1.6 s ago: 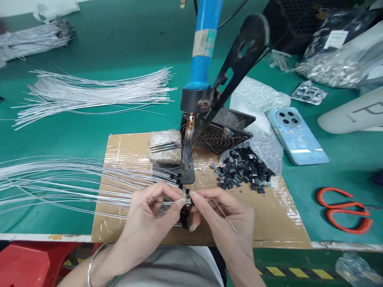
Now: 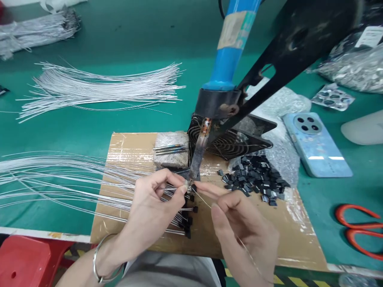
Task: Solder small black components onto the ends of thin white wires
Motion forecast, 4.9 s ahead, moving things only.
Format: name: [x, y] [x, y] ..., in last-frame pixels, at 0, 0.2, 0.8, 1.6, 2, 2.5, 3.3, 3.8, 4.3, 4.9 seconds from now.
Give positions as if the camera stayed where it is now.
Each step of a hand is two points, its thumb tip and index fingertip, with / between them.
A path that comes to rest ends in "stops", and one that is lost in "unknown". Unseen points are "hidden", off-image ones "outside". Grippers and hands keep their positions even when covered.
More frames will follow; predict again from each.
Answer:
thin silver solder wire: [238, 238] [236, 233] [235, 226] [237, 228] [236, 229] [234, 230] [231, 231] stops
left hand: [185, 186]/[187, 193] [184, 185]/[185, 190] stops
right hand: [213, 204]/[215, 222] [212, 199]/[215, 217] [210, 194]/[216, 212] [211, 195]/[216, 212] [209, 197]/[214, 211] [209, 198]/[212, 211] stops

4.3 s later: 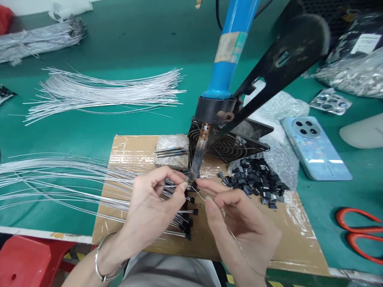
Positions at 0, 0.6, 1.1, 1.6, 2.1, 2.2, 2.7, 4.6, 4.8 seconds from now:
thin silver solder wire: [229, 230] [229, 230] [225, 228] [224, 228] [225, 229] [225, 229] [224, 229] hidden [273, 224]
left hand: [184, 185]/[186, 191] [184, 184]/[186, 190] [184, 185]/[186, 191] [184, 185]/[186, 192] [184, 186]/[187, 191] [184, 186]/[187, 191] [184, 186]/[187, 194] [153, 111]/[152, 101] [150, 106]/[149, 97]
right hand: [206, 201]/[212, 214] [207, 201]/[211, 214] [203, 204]/[208, 213] [203, 202]/[207, 212] stops

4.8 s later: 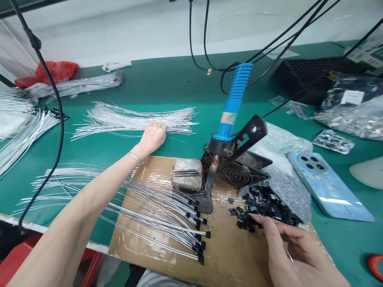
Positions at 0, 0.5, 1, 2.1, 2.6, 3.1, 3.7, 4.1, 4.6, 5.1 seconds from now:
thin silver solder wire: [290, 256] [290, 257] [304, 257] [232, 273] [257, 254] [248, 276] [242, 268] [244, 270] [245, 269] [244, 262]
pair of thin white wires: hidden [137, 122] [107, 146] [115, 209] [122, 208] stops
left hand: [171, 132]/[170, 125] [162, 119]/[163, 121] [148, 160]/[143, 164] [194, 248]/[195, 254] [196, 233]/[190, 246] [199, 236]/[197, 247] [197, 236]/[198, 250] stops
right hand: [264, 218]/[267, 223] [265, 220]/[267, 225] [310, 242]/[284, 244] [204, 249]/[206, 267] [272, 241]/[229, 236] [209, 244]/[203, 242] [212, 246]/[205, 239] [211, 245]/[205, 242] [212, 245]/[207, 245] [213, 244]/[208, 249]

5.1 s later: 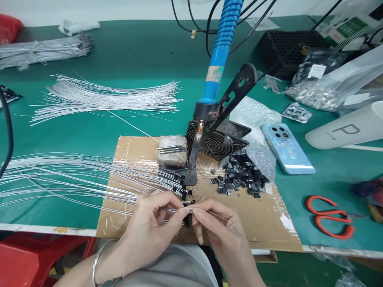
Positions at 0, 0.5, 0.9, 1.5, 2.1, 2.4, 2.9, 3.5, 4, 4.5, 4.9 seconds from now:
thin silver solder wire: [223, 219] [222, 218] [222, 216] [222, 220] [222, 220] [222, 219] [224, 216] [222, 224] [244, 211] [255, 217] [244, 210]
small black component: hidden hidden hidden hidden hidden hidden hidden hidden [213, 181] [220, 178] [209, 188]
left hand: [184, 208]/[184, 220] [184, 207]/[184, 220] [183, 206]/[184, 219] [186, 203]/[186, 215] [184, 201]/[182, 215] [183, 202]/[182, 216] [183, 204]/[183, 217] [185, 201]/[185, 212] [181, 198]/[184, 200] [180, 195]/[181, 199] [182, 193]/[183, 195]
right hand: [196, 210]/[192, 215] [196, 208]/[191, 214] [197, 208]/[193, 212] [198, 206]/[193, 206] [194, 207]/[191, 207] [195, 208]/[191, 211] [196, 209]/[192, 213] [195, 207]/[190, 206] [217, 179]/[217, 180] [222, 182]/[221, 179] [211, 189]/[210, 190]

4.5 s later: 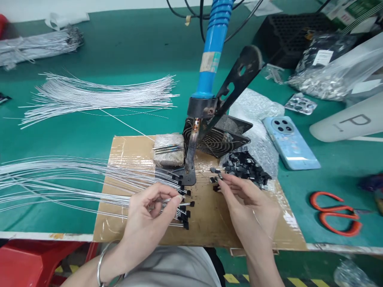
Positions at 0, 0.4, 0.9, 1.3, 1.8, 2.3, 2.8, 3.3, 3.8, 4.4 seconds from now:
thin silver solder wire: [256, 218] [245, 212] [233, 214] [232, 215] [229, 216] [228, 216] [220, 200] [223, 221] [222, 210] [224, 206]
pair of thin white wires: [101, 199] [101, 196] [104, 194] [107, 193] [109, 193] [109, 194] [108, 194] [108, 179] [108, 173] [109, 171]
small black component: [219, 177] [208, 189] [196, 196] [193, 196] [192, 198] [192, 199] [193, 197] [190, 187] [189, 178] [190, 175]
left hand: [177, 197]/[178, 201] [179, 195]/[180, 198] [180, 193]/[180, 197] [183, 196]/[181, 201] [185, 199]/[184, 205] [185, 197]/[183, 206] [185, 195]/[183, 201] [183, 187]/[182, 191] [182, 178]/[179, 180] [182, 174]/[180, 178]
right hand: [221, 182]/[221, 178] [209, 190]/[209, 191] [198, 191]/[196, 194] [197, 192]/[195, 194] [194, 195]/[193, 196] [194, 197]/[194, 198] [223, 199]/[204, 182] [206, 201]/[210, 213] [203, 189]/[207, 201] [204, 184]/[208, 197]

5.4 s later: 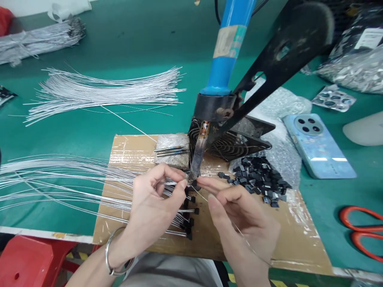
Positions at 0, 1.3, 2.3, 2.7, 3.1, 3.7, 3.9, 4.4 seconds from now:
thin silver solder wire: [235, 226] [230, 228] [228, 227] [227, 227] [226, 226] [225, 226] stops
right hand: [210, 195]/[214, 211] [206, 198]/[211, 212] [205, 199]/[209, 212] [204, 199]/[209, 212] [203, 199]/[208, 211] [202, 200]/[207, 210] [202, 200]/[207, 210] [201, 200]/[204, 208]

